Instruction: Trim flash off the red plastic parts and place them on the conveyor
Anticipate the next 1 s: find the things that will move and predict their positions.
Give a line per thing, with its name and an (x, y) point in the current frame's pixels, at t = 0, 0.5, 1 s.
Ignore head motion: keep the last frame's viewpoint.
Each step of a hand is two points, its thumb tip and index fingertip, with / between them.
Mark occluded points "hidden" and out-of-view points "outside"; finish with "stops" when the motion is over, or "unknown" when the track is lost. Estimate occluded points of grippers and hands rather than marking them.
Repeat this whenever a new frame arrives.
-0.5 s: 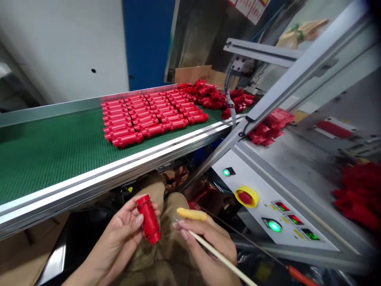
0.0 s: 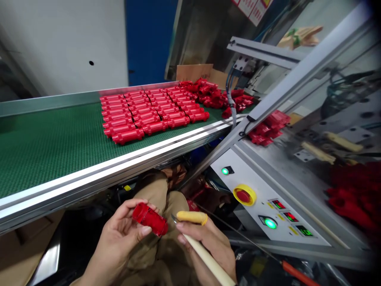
red plastic part: (151, 219) (151, 234) (152, 233)
cream utility knife: (205, 256) (222, 240) (203, 219)
left hand: (153, 221)/(145, 203) (150, 219)/(155, 205) (144, 218)/(160, 216)
right hand: (183, 235)/(178, 227) (186, 216)/(182, 214) (170, 217)/(174, 229)

